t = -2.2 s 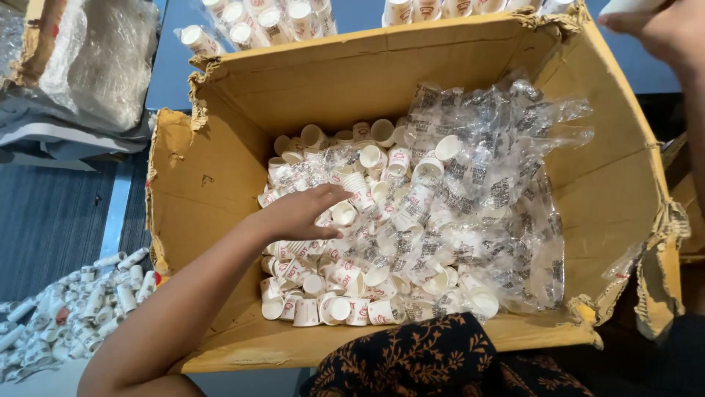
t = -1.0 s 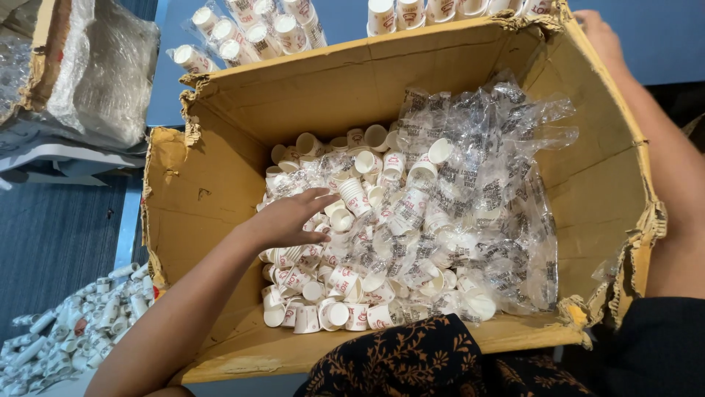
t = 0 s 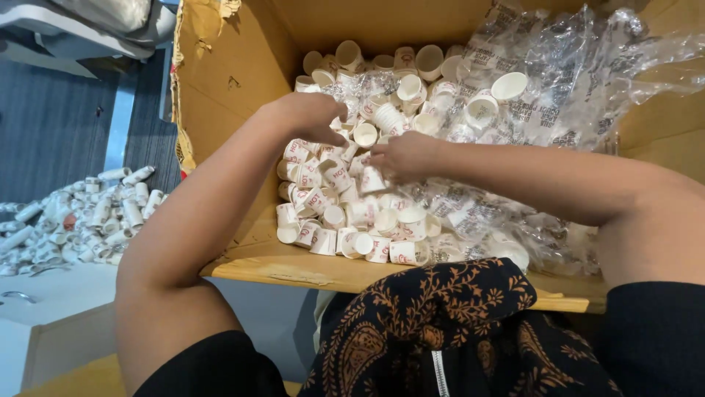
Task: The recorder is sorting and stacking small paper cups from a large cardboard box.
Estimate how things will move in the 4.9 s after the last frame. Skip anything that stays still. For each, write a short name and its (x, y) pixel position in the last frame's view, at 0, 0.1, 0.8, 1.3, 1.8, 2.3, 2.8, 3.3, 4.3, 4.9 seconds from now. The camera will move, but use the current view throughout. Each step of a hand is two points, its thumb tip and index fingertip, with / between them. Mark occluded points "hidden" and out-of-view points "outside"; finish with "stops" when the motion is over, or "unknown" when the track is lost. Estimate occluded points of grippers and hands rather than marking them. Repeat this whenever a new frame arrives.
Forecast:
growing stack of white paper cups: hidden hidden hidden hidden (351, 71) (343, 69) (342, 56) (336, 60) (332, 71) (324, 60)
left hand: (342, 149)/(340, 120) (345, 150)/(345, 119) (341, 148)/(344, 111) (346, 129)/(346, 95) (376, 101)/(357, 27) (363, 89)/(347, 54) (369, 67)/(355, 29) (369, 74)/(339, 12) (355, 86)/(354, 18) (353, 67)/(338, 46)
right hand: (393, 176)/(385, 163) (391, 158)/(389, 151) (387, 158)/(389, 150) (391, 147)/(401, 146) (354, 72)/(365, 77) (410, 64)/(417, 60) (371, 44)/(367, 40) (379, 29)/(395, 28) (348, 68)/(335, 45) (417, 98)/(413, 72)

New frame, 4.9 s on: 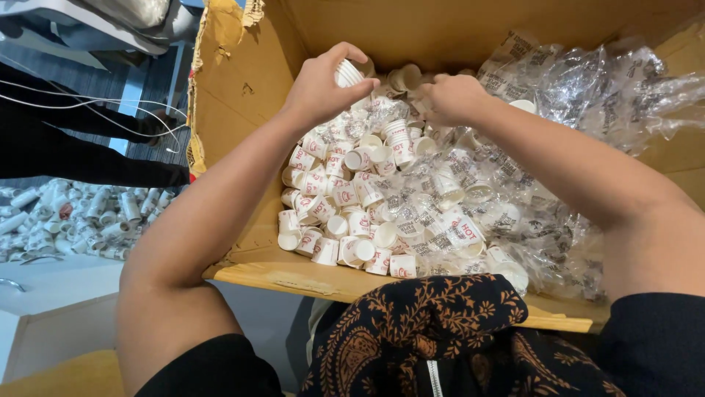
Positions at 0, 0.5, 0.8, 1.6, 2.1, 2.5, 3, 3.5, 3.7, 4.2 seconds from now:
growing stack of white paper cups: (347, 75) (359, 95) (355, 80) (355, 75) (361, 85) (353, 66) (358, 75) (365, 81) (363, 88) (366, 95)
left hand: (375, 84)/(361, 63) (383, 109)/(372, 72) (378, 96)/(366, 50) (381, 92)/(363, 62) (387, 109)/(385, 45) (381, 80)/(363, 51) (385, 94)/(371, 47) (387, 99)/(376, 62) (383, 108)/(377, 70) (385, 115)/(381, 77)
right hand: (428, 117)/(426, 93) (402, 119)/(398, 104) (426, 93)/(438, 73) (435, 114)/(432, 97) (367, 73)/(369, 43) (420, 107)/(414, 84) (408, 83)/(422, 38) (396, 85)/(397, 54) (418, 128)/(407, 109) (408, 156)/(402, 133)

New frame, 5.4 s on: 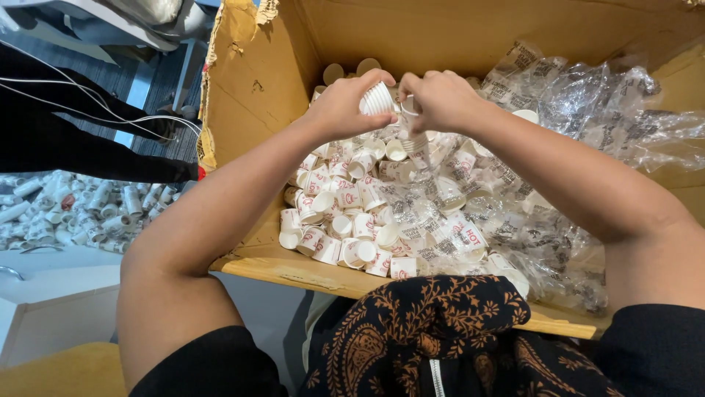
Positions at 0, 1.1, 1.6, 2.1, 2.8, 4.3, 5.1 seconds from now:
growing stack of white paper cups: (376, 99) (370, 85) (375, 96) (373, 96) (371, 87) (379, 94) (377, 84)
left hand: (393, 122)/(389, 85) (389, 103)/(381, 61) (390, 116)/(388, 79) (387, 116)/(385, 77) (388, 106)/(380, 60) (398, 117)/(396, 51) (394, 105)/(388, 41)
right hand: (413, 130)/(405, 98) (406, 156)/(403, 142) (409, 164)/(403, 146) (410, 167)/(419, 144) (416, 137)/(423, 138) (399, 79)/(390, 71) (419, 75)/(438, 50)

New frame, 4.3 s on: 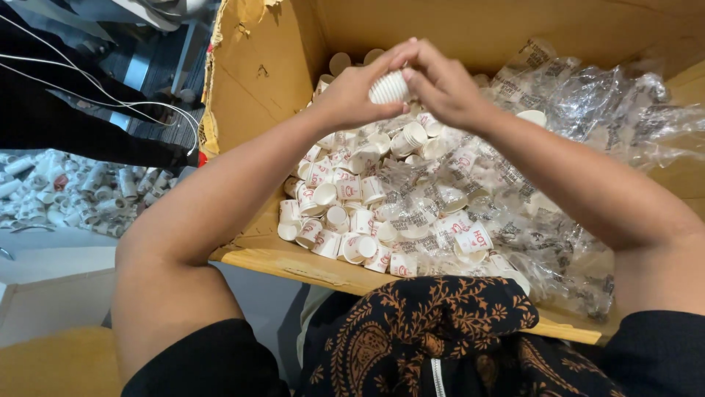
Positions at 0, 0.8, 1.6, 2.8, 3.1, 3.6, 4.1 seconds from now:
left hand: (405, 112)/(406, 44) (401, 100)/(398, 34) (399, 111)/(400, 61) (399, 107)/(400, 51) (404, 114)/(409, 37) (401, 108)/(404, 51) (405, 107)/(404, 29)
right hand: (407, 73)/(399, 65) (427, 70)/(448, 46) (413, 146)/(423, 126) (416, 147)/(419, 129) (414, 58)/(422, 50) (463, 104)/(459, 100) (412, 64)/(426, 46)

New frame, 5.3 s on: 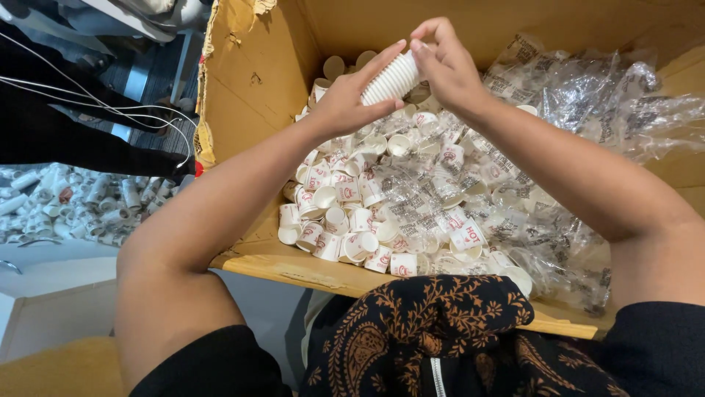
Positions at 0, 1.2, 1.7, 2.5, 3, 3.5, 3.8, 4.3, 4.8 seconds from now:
growing stack of white paper cups: (390, 79) (394, 75) (387, 75) (383, 62) (383, 70) (386, 69) stops
left hand: (400, 109)/(399, 40) (402, 104)/(401, 42) (393, 101)/(393, 44) (392, 91)/(385, 26) (390, 99)/(384, 39) (392, 100)/(388, 35) (395, 98)/(390, 35) stops
right hand: (410, 52)/(411, 41) (423, 40)/(414, 30) (457, 94)/(462, 84) (423, 57)/(431, 34) (442, 79)/(464, 77) (420, 39)/(418, 17) (423, 32)/(412, 17) (442, 105)/(446, 101) (444, 12)/outside

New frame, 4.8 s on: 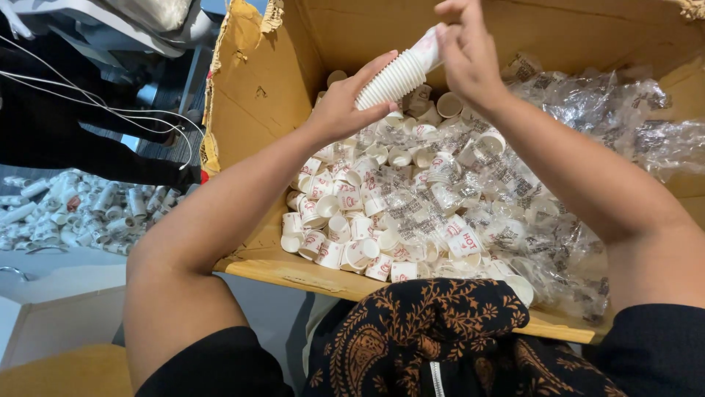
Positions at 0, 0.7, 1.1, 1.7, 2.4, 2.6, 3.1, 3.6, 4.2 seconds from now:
growing stack of white paper cups: (391, 81) (390, 86) (386, 88) (390, 81) (383, 92) (389, 74) (389, 73) (383, 82) (384, 98)
left hand: (393, 111)/(392, 50) (392, 114)/(388, 60) (392, 116)/(385, 57) (389, 112)/(387, 56) (387, 120)/(388, 65) (388, 107)/(385, 45) (386, 106)/(382, 47) (386, 113)/(387, 51) (345, 27)/(389, 34)
right hand: (441, 25)/(446, 8) (448, 108)/(449, 105) (409, 46)/(409, 29) (445, 108)/(445, 109) (405, 63)/(393, 46) (432, 39)/(439, 31) (443, 106)/(446, 106) (388, 69)/(397, 36) (374, 128)/(388, 73)

